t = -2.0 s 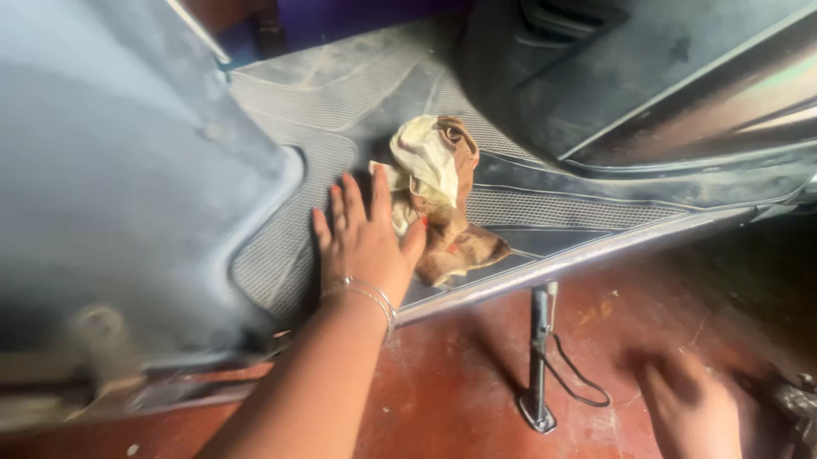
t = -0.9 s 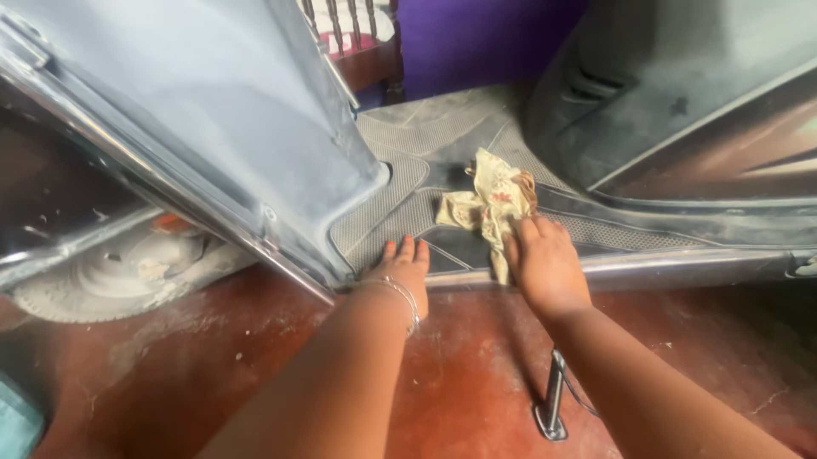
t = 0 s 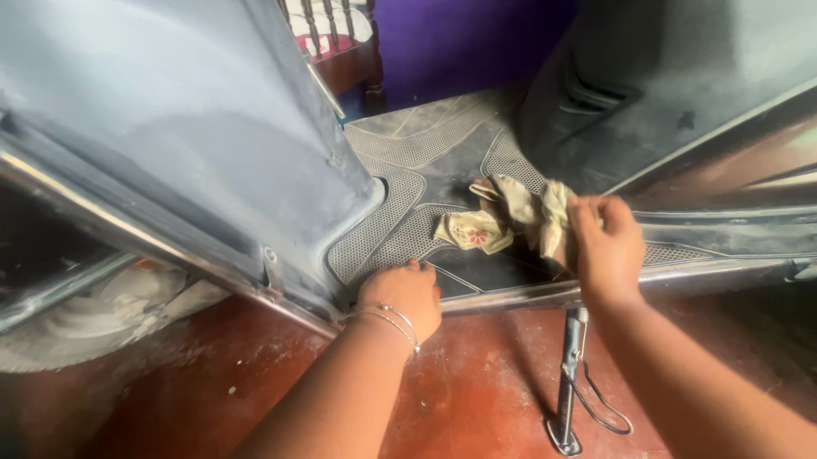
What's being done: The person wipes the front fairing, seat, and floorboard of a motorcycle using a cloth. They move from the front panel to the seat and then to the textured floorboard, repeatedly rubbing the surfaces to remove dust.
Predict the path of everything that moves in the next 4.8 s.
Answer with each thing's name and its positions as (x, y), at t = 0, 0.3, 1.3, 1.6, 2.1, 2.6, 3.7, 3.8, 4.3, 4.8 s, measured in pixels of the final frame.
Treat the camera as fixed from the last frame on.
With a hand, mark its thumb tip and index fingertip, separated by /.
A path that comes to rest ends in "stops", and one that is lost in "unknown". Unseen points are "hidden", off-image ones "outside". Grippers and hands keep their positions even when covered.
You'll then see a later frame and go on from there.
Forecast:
cream and brown floral cloth: (517, 219) (497, 206) (470, 228) (553, 214) (575, 208) (610, 217) (596, 240) (596, 238) (449, 234) (500, 224)
left hand: (432, 292)/(423, 277) (420, 227)/(408, 206) (421, 244)/(410, 215) (420, 242)/(408, 215) (533, 240)/(510, 210) (536, 243)/(517, 212) (505, 262)/(497, 225) (462, 260)/(456, 225) (436, 247)/(425, 214) (433, 247)/(417, 215)
right hand: (569, 204)/(567, 209) (454, 208)/(470, 183) (447, 261)/(452, 235) (540, 253)/(543, 223) (553, 246)/(565, 218) (606, 255)/(612, 226) (577, 287)/(585, 250) (579, 287)/(588, 251) (455, 276)/(452, 219) (502, 256)/(514, 234)

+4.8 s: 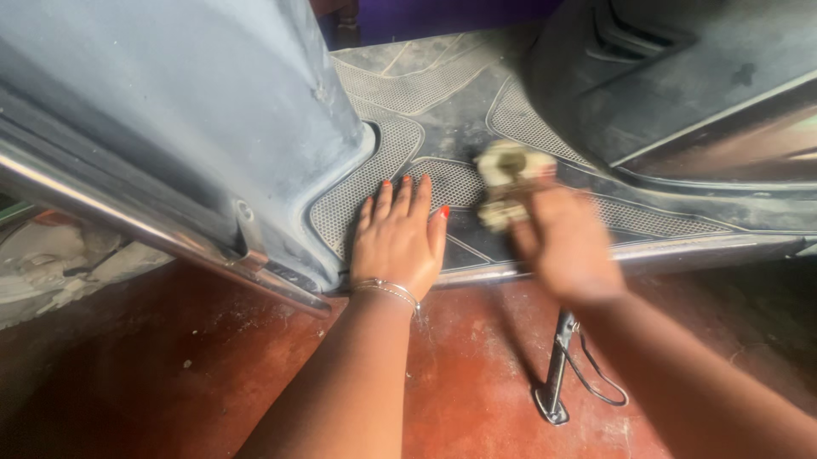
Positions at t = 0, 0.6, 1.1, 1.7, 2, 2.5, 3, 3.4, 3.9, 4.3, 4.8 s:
cream and brown floral cloth: (516, 186) (482, 218) (480, 217) (457, 208) (390, 206) (490, 204) (477, 219) (587, 209) (518, 232) (637, 225) (639, 223)
left hand: (441, 211)/(420, 173) (453, 223)/(437, 181) (437, 218)/(447, 174) (465, 236)/(445, 200) (414, 223)/(378, 196) (496, 228)/(466, 168) (495, 230)/(450, 153) (510, 234)/(478, 169) (477, 225)/(471, 189) (499, 218)/(471, 182) (581, 223)/(557, 179)
right hand: (518, 223)/(531, 197) (512, 228)/(494, 195) (495, 215)/(500, 192) (524, 172)/(530, 163) (511, 185)/(522, 178) (522, 194)/(521, 150) (473, 273)/(468, 203) (584, 239)/(608, 197) (540, 280)/(508, 231) (654, 270)/(643, 214) (654, 271)/(645, 213)

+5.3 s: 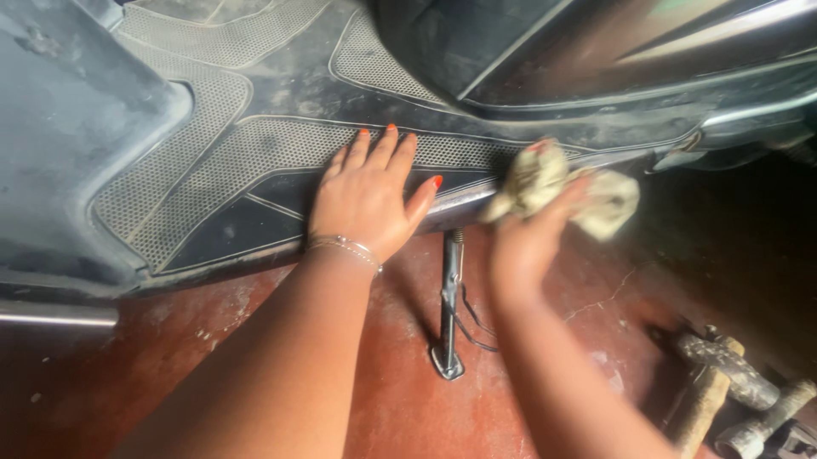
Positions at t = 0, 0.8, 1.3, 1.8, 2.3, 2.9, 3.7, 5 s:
cream and brown floral cloth: (559, 191) (421, 180) (426, 182) (246, 238) (376, 139) (406, 120) (351, 115) (401, 409)
left hand: (433, 184)/(405, 134) (414, 180)/(402, 139) (261, 197)/(245, 151) (228, 175)/(232, 149) (239, 167)/(228, 141) (243, 174)/(225, 146) (242, 174)/(226, 144) (251, 186)/(230, 153)
right hand: (514, 217)/(588, 178) (440, 234)/(436, 173) (429, 232)/(426, 171) (283, 295)/(258, 231) (381, 175)/(369, 116) (410, 163)/(420, 117) (347, 152)/(374, 120) (405, 448)/(390, 407)

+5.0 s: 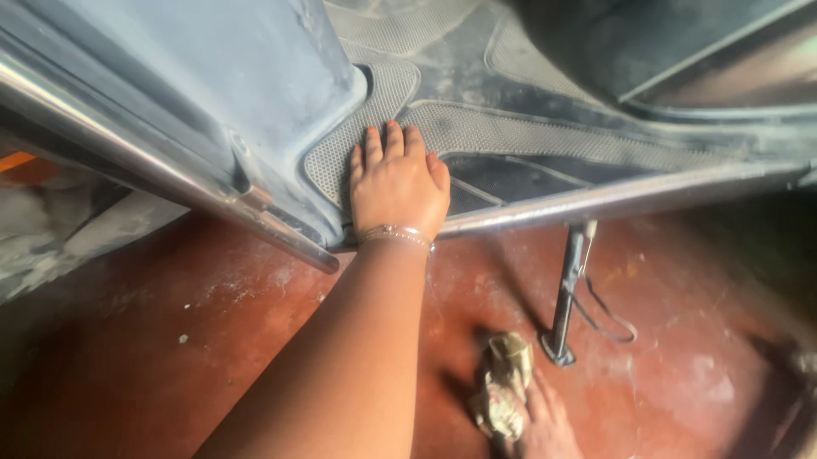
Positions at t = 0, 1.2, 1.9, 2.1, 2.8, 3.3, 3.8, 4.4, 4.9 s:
cream and brown floral cloth: (506, 389) (481, 314) (448, 324) (444, 327) (454, 321) (436, 333) (462, 313) (432, 331) (443, 331)
left hand: (431, 159)/(408, 130) (445, 341)/(424, 305) (449, 345)/(423, 310) (446, 345)/(420, 312) (445, 356)/(423, 322) (421, 341)/(398, 296) (466, 346)/(464, 304) (452, 356)/(442, 324) (345, 337)/(324, 305)
right hand: (509, 427)/(498, 385) (467, 343)/(482, 310) (449, 363)/(449, 322) (440, 364)/(445, 324) (448, 359)/(456, 308) (459, 341)/(446, 318) (484, 314)/(479, 302) (461, 316)/(469, 298) (445, 342)/(455, 295)

